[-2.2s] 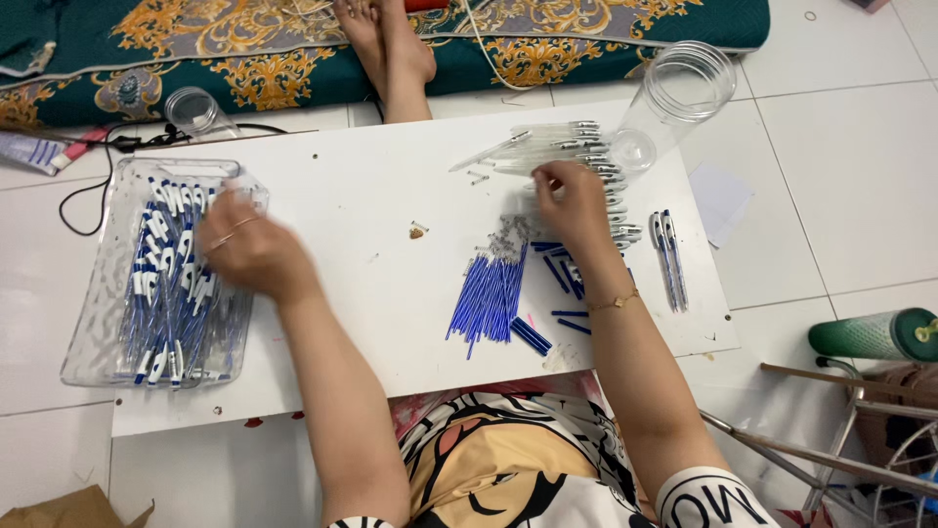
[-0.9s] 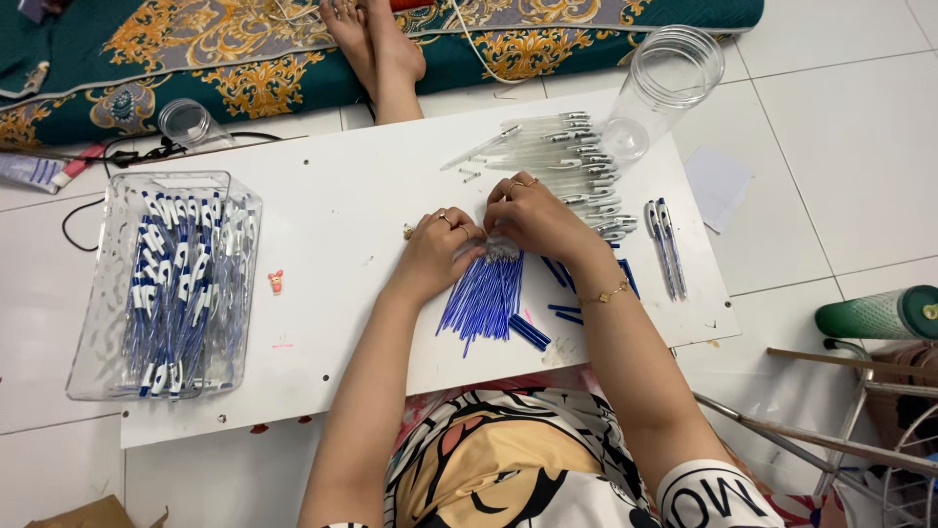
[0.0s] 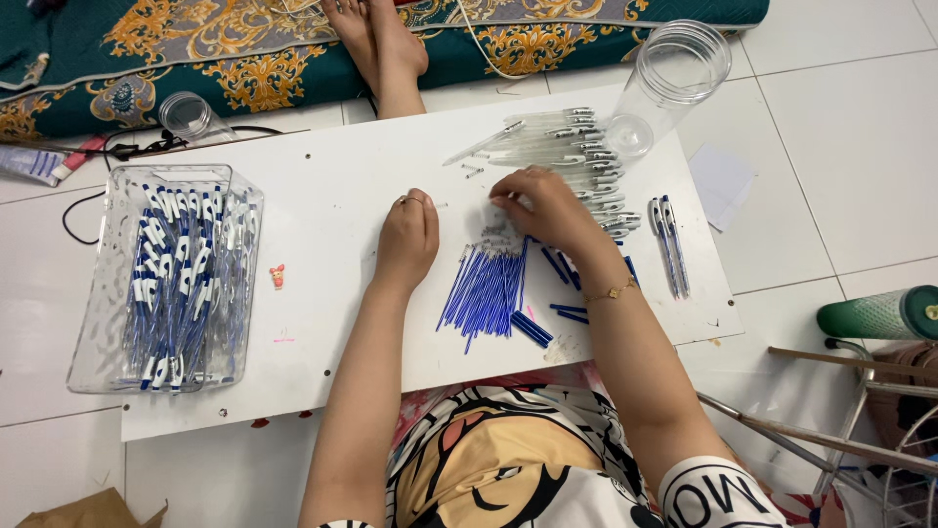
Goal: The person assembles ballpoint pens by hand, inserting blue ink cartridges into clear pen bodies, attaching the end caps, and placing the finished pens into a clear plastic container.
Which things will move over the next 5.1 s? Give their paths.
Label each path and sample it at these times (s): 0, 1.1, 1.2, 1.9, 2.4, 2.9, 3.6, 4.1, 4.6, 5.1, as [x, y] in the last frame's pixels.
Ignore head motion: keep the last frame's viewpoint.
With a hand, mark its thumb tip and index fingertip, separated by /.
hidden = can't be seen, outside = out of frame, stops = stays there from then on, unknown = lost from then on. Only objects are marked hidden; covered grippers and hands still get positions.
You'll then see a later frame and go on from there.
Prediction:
blue ink cartridge: hidden hidden hidden [453, 300] [507, 177] [494, 183] [461, 180] [466, 183] [477, 190] [479, 185]
blue pen end cap: hidden hidden hidden hidden hidden hidden hidden [538, 248] [540, 147] [533, 151]
left hand: [427, 196]/[430, 215] [437, 205]/[427, 208] [438, 207]/[428, 209] [438, 207]/[429, 209] [441, 201]/[433, 201] [447, 206]/[438, 204] [438, 201]/[432, 200] [441, 203]/[435, 203] stops
right hand: [496, 202]/[491, 201] [440, 298]/[438, 292] [440, 298]/[438, 292] [461, 294]/[463, 287] [505, 172]/[502, 177] [498, 177]/[500, 180] [540, 265]/[555, 248] [530, 257]/[524, 248] [546, 140]/[547, 133] [539, 140]/[540, 138]

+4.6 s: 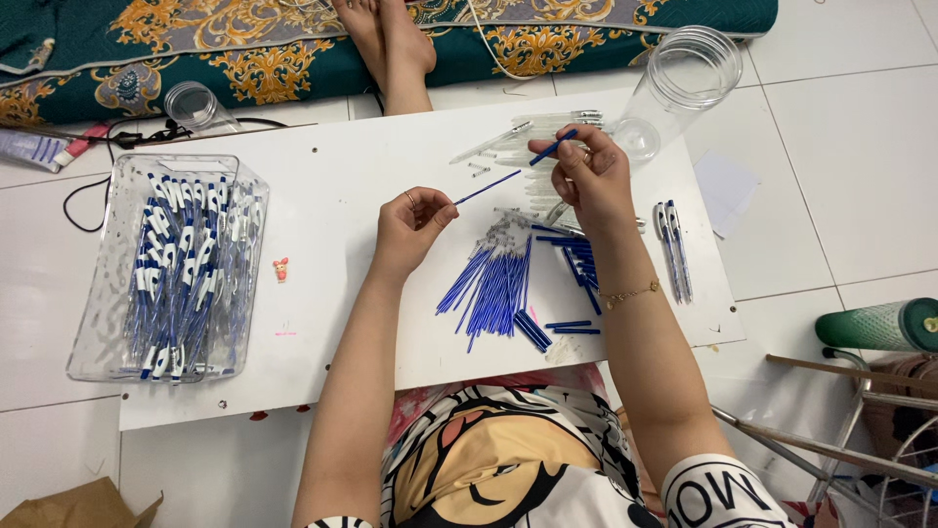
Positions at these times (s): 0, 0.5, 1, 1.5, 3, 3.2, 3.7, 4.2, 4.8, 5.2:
blue ink cartridge: [487, 188] [489, 183] [490, 183] [492, 184] [451, 173] [404, 168] [379, 168] [383, 173] [397, 176] [404, 191]
blue pen end cap: [553, 147] [546, 151] [543, 150] [544, 151] [443, 137] [372, 118] [330, 119] [330, 129] [347, 142] [356, 172]
clear pen body with white clip: [560, 208] [555, 211] [553, 212] [552, 212] [528, 200] [516, 204] [474, 211] stops
left hand: [458, 205]/[451, 203] [457, 203]/[451, 202] [458, 204]/[452, 202] [460, 204]/[453, 203] [463, 208]/[461, 199] [426, 191]/[423, 183] [399, 182]/[396, 176] [403, 186]/[400, 182] [424, 190]/[424, 191] [430, 193]/[440, 198]
right hand: [559, 140]/[560, 134] [552, 139]/[553, 138] [550, 144]/[552, 140] [549, 143]/[549, 140] [604, 127]/[536, 166] [566, 142]/[500, 196] [483, 212]/[472, 206] [475, 213]/[463, 216] stops

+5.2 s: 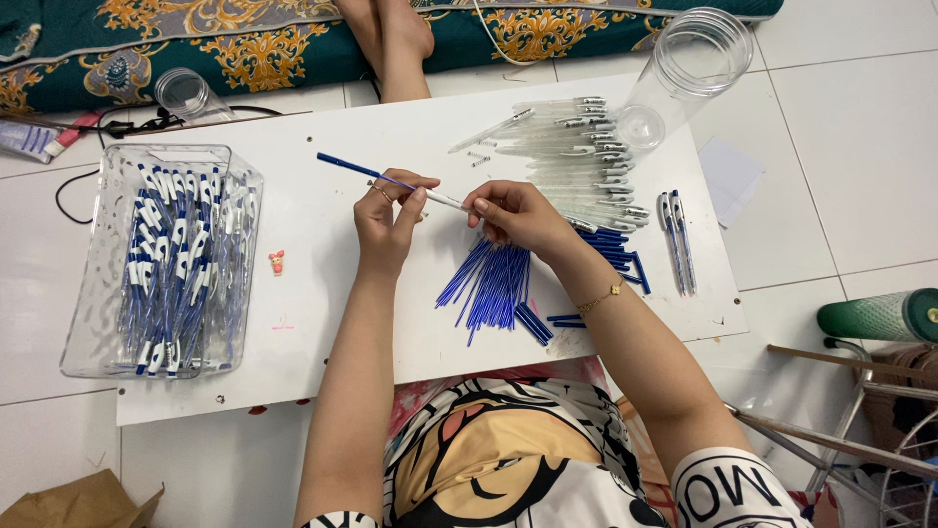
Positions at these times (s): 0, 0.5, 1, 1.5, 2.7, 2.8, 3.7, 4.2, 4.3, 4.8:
blue ink cartridge: [399, 183] [400, 192] [415, 189] [418, 188] [451, 199] [451, 200] [453, 207] [454, 200] [455, 199] [467, 204]
blue pen end cap: [347, 164] [346, 178] [367, 163] [369, 164] [398, 172] [398, 173] [399, 192] [405, 178] [406, 179] [412, 182]
left hand: [425, 186]/[436, 190] [342, 186]/[435, 185] [424, 182]/[433, 217] [430, 180]/[335, 131] [422, 180]/[428, 182] [425, 179]/[427, 184] [423, 180]/[440, 201] [383, 175]/[396, 148] [396, 177]/[407, 165] [421, 181]/[425, 191]

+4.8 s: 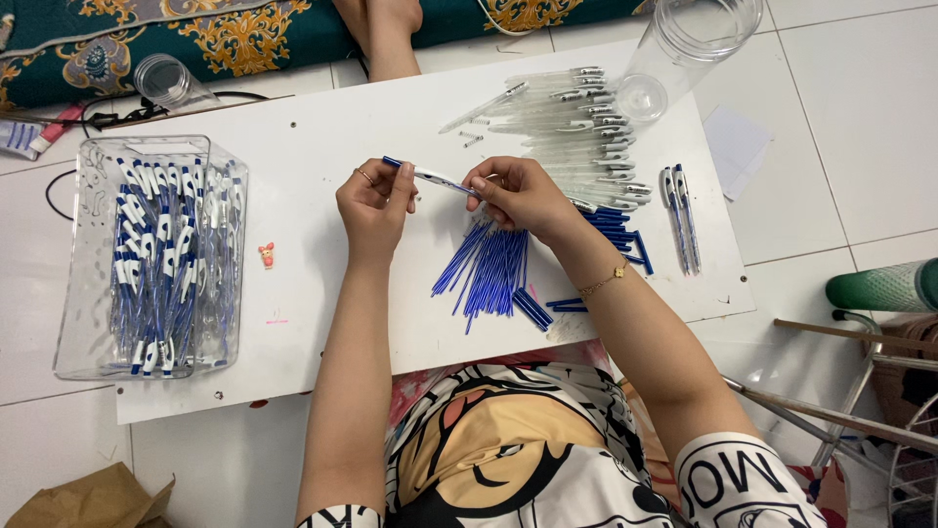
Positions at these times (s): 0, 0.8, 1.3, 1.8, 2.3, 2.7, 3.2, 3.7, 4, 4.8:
blue ink cartridge: [457, 186] [464, 188] [466, 189] [467, 188] [360, 152] [131, 233] hidden hidden hidden hidden
blue pen end cap: [399, 166] [416, 169] [416, 170] [418, 171] [305, 154] [182, 206] hidden hidden hidden hidden
clear pen body with white clip: [459, 188] [460, 186] [460, 186] [461, 185] [353, 152] [139, 228] hidden hidden hidden hidden
left hand: [408, 164]/[412, 174] [407, 162]/[415, 160] [410, 162]/[418, 162] [413, 165]/[420, 166] [288, 154]/[294, 150] [209, 201]/[195, 190] [211, 190]/[209, 180] [449, 202]/[441, 194] [455, 211]/[458, 202] [424, 197]/[425, 197]
right hand: [472, 180]/[465, 183] [471, 183]/[466, 184] [473, 185]/[468, 182] [473, 185]/[470, 180] [488, 152]/[480, 164] [491, 198]/[488, 190] [486, 197]/[484, 193] [485, 208]/[487, 201] [485, 201]/[488, 195] [508, 171]/[496, 161]

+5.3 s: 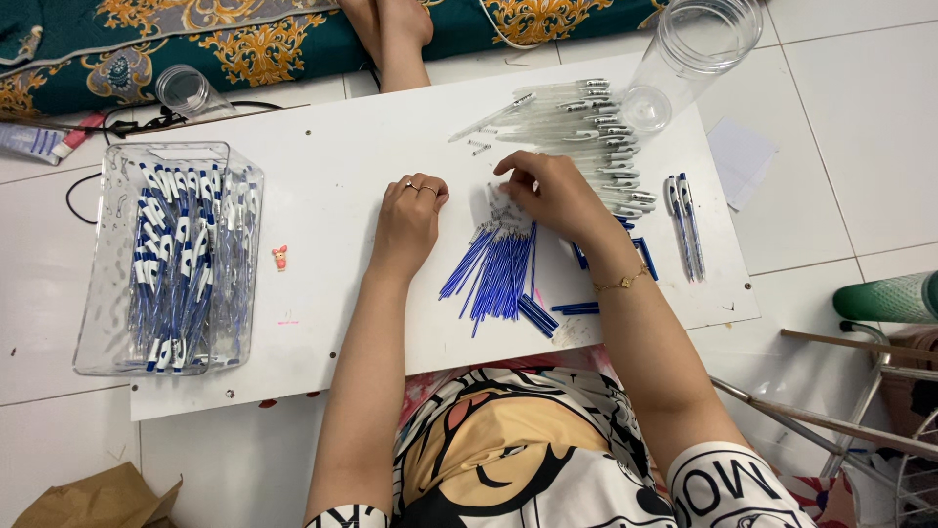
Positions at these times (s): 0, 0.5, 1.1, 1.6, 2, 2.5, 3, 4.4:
blue ink cartridge: hidden hidden hidden hidden [501, 145] [497, 170] [487, 186] [398, 164]
left hand: [445, 194]/[443, 196] [447, 199]/[447, 198] [446, 193]/[445, 194] [447, 194]/[446, 193] [459, 197]/[453, 193] [468, 204]/[462, 200] [468, 206]/[464, 202] [430, 174]/[425, 175]
right hand: [508, 187]/[498, 174] [520, 202]/[518, 178] [511, 200]/[503, 190] [474, 253]/[472, 250] [495, 172]/[495, 179] [476, 186]/[479, 182] [472, 200]/[469, 190] [511, 162]/[515, 160]

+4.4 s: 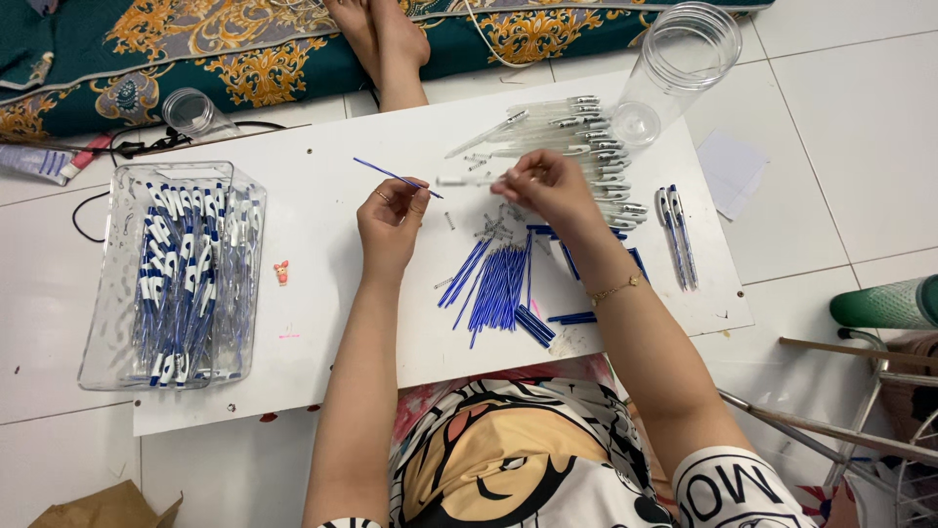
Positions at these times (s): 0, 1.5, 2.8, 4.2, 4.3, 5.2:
blue ink cartridge: [397, 177] [328, 160] [420, 165] [461, 198] [460, 199] [468, 203]
clear pen body with white clip: [484, 180] [396, 209] [408, 200] [429, 227] stops
blue pen end cap: hidden hidden [556, 220] [503, 177] stops
left hand: [428, 187]/[423, 188] [345, 176]/[357, 165] [410, 195]/[412, 176] [435, 216]/[440, 218] [435, 217]/[440, 219] [445, 219]/[451, 222]
right hand: [506, 174]/[509, 172] [420, 214]/[410, 206] [550, 225]/[551, 215] [504, 177]/[492, 173] [506, 178]/[492, 175] [512, 176]/[497, 176]

